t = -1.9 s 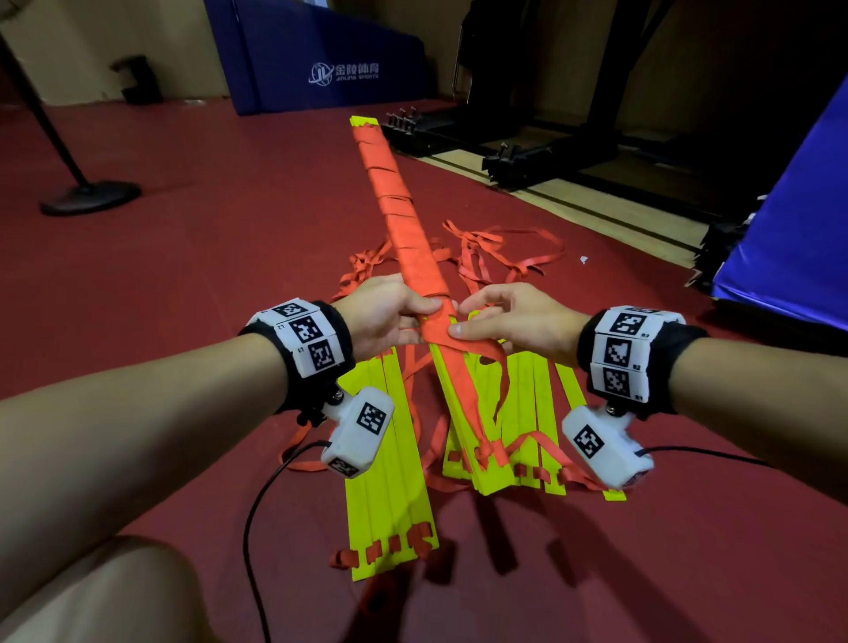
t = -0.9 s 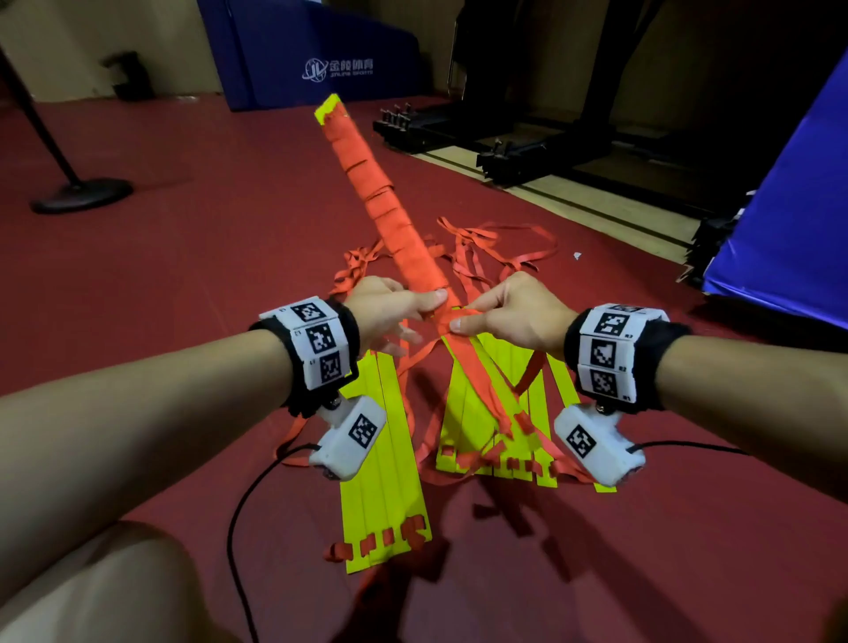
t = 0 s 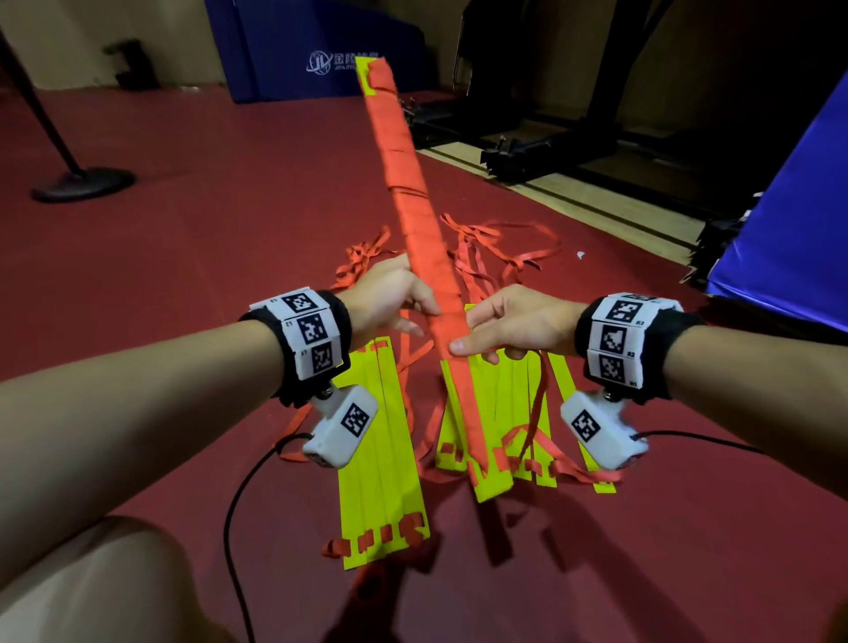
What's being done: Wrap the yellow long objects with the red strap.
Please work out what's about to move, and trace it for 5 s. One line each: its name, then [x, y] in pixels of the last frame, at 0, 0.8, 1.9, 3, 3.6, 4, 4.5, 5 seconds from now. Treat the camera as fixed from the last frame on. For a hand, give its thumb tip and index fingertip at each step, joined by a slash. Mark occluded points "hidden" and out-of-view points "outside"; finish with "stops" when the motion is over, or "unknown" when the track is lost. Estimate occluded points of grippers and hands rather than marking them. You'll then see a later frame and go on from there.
yellow slat bundle wrapped in red strap: [432, 272] [426, 260] [417, 273] [404, 289] [427, 297] [420, 293] [422, 313] [411, 305]
left hand: [433, 316]/[441, 290] [441, 299]/[397, 222] [428, 296]/[411, 211] [425, 302]/[367, 230] [466, 295]/[380, 250] [434, 308]/[378, 231] [453, 315]/[364, 246] [415, 303]/[377, 227]
right hand: [447, 351]/[478, 353] [443, 351]/[475, 338] [435, 368]/[441, 361] [438, 359]/[457, 369] [439, 353]/[475, 338] [436, 353]/[457, 368] [432, 365]/[477, 353] [436, 360]/[456, 370]

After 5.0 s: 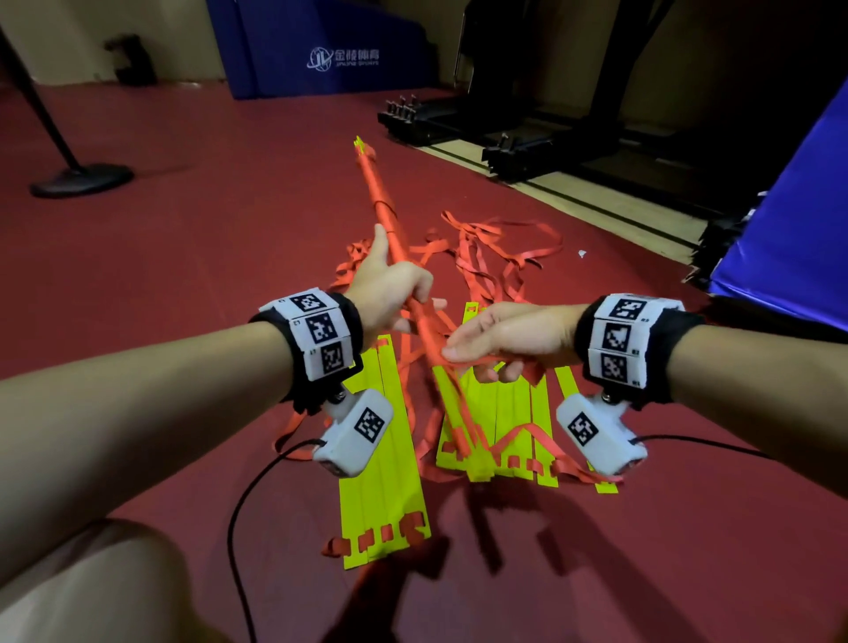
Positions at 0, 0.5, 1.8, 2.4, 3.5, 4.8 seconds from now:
yellow slat bundle wrapped in red strap: [416, 302] [414, 314] [429, 270] [427, 313] [444, 498] [437, 513]
left hand: [419, 300]/[381, 223] [443, 321]/[372, 245] [451, 308]/[454, 291] [443, 362]/[445, 343] [448, 565]/[448, 545] [433, 550]/[426, 545]
right hand: [441, 359]/[462, 369] [439, 380]/[460, 363] [458, 320]/[448, 317] [451, 378]/[453, 374] [461, 552]/[457, 538] [441, 568]/[446, 555]

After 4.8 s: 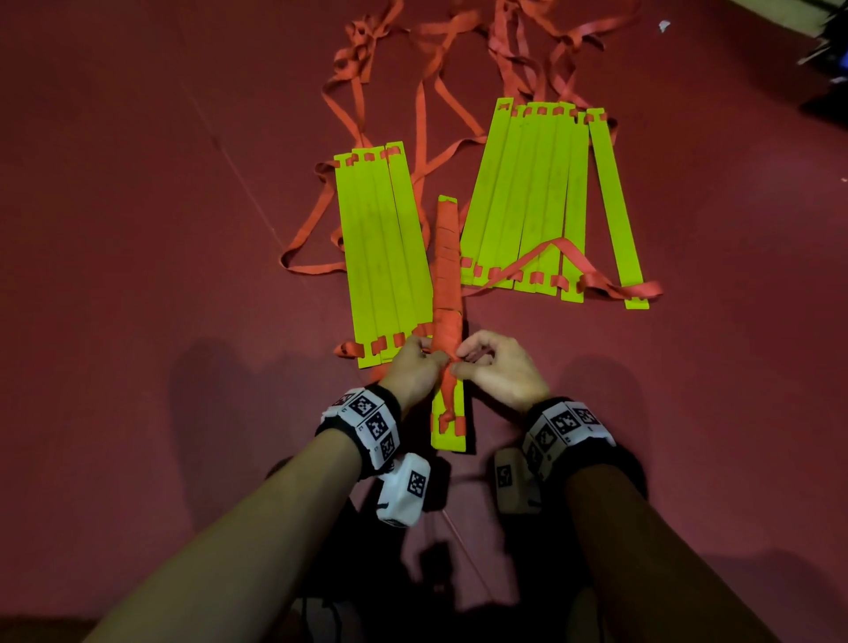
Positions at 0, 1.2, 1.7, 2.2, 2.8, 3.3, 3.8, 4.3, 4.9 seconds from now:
yellow slat bundle wrapped in red strap: [448, 318] [428, 322] [432, 324] [432, 327] [436, 329] [435, 329] [437, 329] [436, 328] [443, 327]
left hand: [443, 352]/[437, 348] [427, 353]/[416, 345] [433, 348]/[420, 347] [435, 352]/[421, 350] [434, 358]/[450, 379] [431, 362]/[445, 382] [432, 350]/[442, 374] [431, 349]/[435, 372] [439, 357]/[436, 365]
right hand: [451, 365]/[456, 354] [437, 368]/[437, 367] [457, 353]/[446, 341] [448, 354]/[443, 353] [453, 350]/[447, 356] [457, 349]/[449, 351] [469, 354]/[459, 354] [446, 353]/[457, 359] [446, 363]/[455, 349]

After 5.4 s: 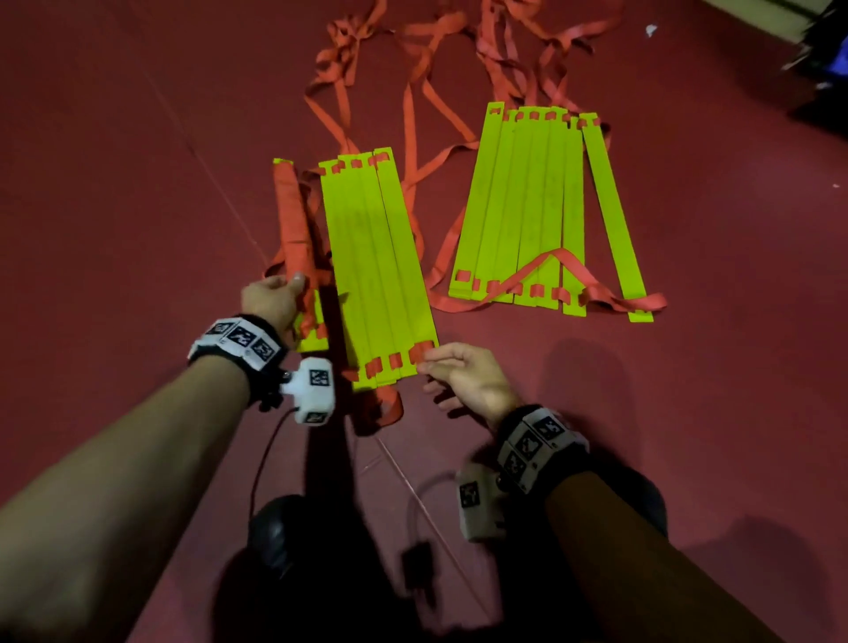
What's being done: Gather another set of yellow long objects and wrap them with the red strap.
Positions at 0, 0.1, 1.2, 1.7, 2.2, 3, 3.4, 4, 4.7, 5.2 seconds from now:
yellow slat bundle wrapped in red strap: [298, 255] [296, 264] [290, 258] [290, 258] [290, 258] [290, 258] [290, 258] [355, 282] [313, 297] [310, 316]
set of yellow slats linked by red strap: [376, 265] [375, 265] [378, 282] [415, 350] [422, 350] [511, 293] [522, 303] [476, 328] [565, 313] [557, 283]
left hand: [304, 279]/[298, 287] [300, 301]/[285, 307] [360, 335]/[345, 321] [378, 333]/[375, 341] [420, 338]/[430, 332] [454, 348]/[464, 343] [418, 310]/[438, 309] [379, 336]/[340, 319] [347, 333]/[326, 338] [405, 258]/[402, 271]
right hand: [425, 363]/[423, 358] [426, 357]/[424, 354] [423, 364]/[429, 363] [420, 349]/[452, 336] [436, 342]/[434, 349] [498, 262]/[509, 245] [502, 286]/[515, 252] [455, 317]/[448, 286] [539, 279]/[543, 267] [588, 199]/[527, 245]

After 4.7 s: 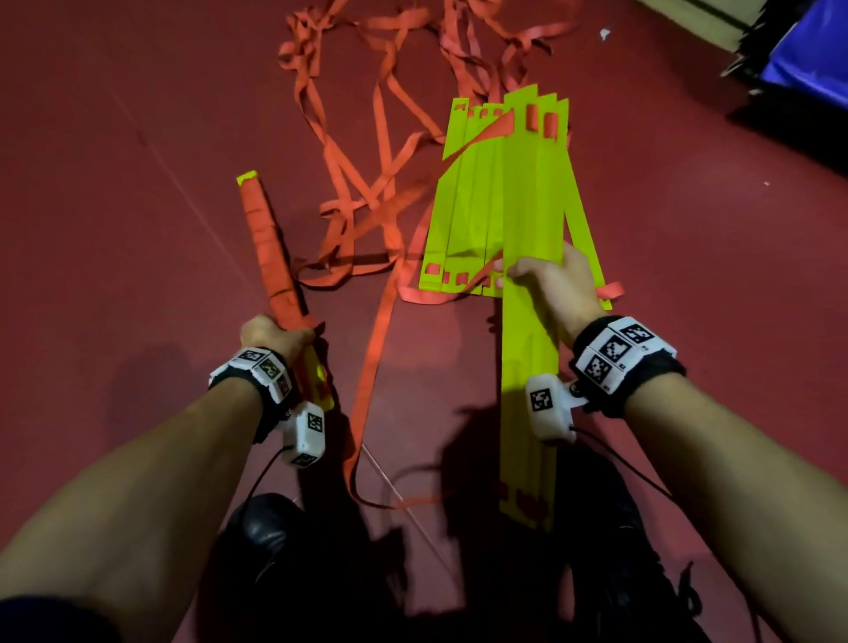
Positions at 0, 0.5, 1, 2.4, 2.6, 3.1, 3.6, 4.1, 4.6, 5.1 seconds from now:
yellow slat bundle wrapped in red strap: [281, 292] [280, 310] stops
set of yellow slats linked by red strap: [531, 302] [525, 274] [513, 100] [585, 139] [589, 144] [546, 133] [512, 123] [530, 134] [530, 150] [511, 150]
left hand: [317, 329]/[295, 335] [375, 251]/[372, 264] outside outside/[574, 7] [591, 40]/[576, 25] outside/[492, 18] outside outside outside outside
right hand: [507, 269]/[510, 258] [551, 191]/[495, 236] [560, 38]/[557, 22] outside outside outside outside outside outside outside

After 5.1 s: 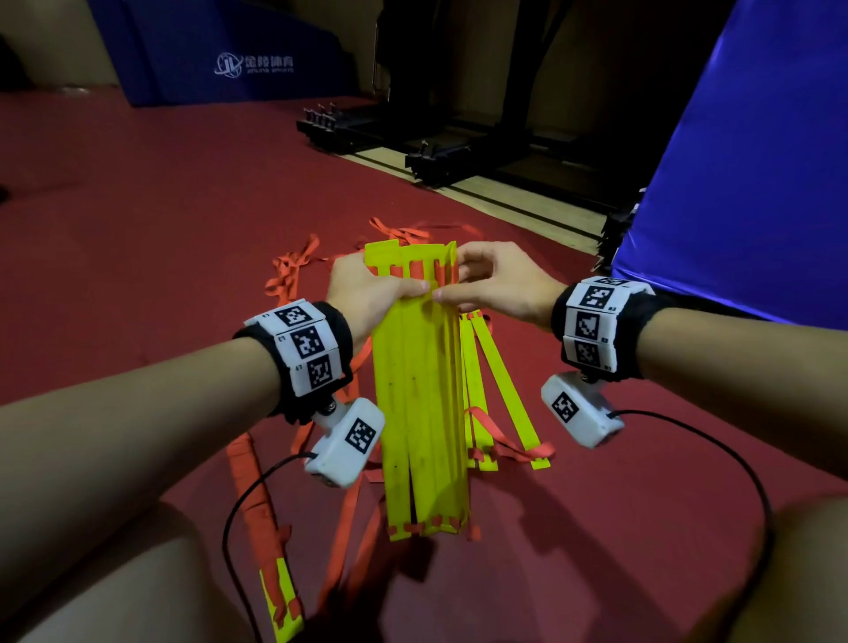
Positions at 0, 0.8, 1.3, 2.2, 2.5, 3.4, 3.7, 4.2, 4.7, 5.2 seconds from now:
set of yellow slats linked by red strap: [420, 387] [429, 386] [436, 383] [448, 382] [445, 384] [443, 385] [437, 388] [451, 393] stops
left hand: [427, 290]/[413, 276] [427, 291]/[417, 278] [443, 306]/[431, 290] [409, 320]/[426, 287] [417, 317]/[436, 291] [451, 290]/[423, 286] [452, 288]/[419, 299] [425, 319]/[422, 298] [444, 306]/[422, 289] [443, 294]/[442, 295]
right hand: [436, 297]/[445, 286] [437, 311]/[433, 286] [436, 303]/[439, 274] [445, 279]/[446, 272] [444, 290]/[439, 276] [452, 302]/[448, 297] [437, 313]/[430, 268] [438, 315]/[437, 288] [439, 319]/[439, 305] [430, 331]/[431, 291]

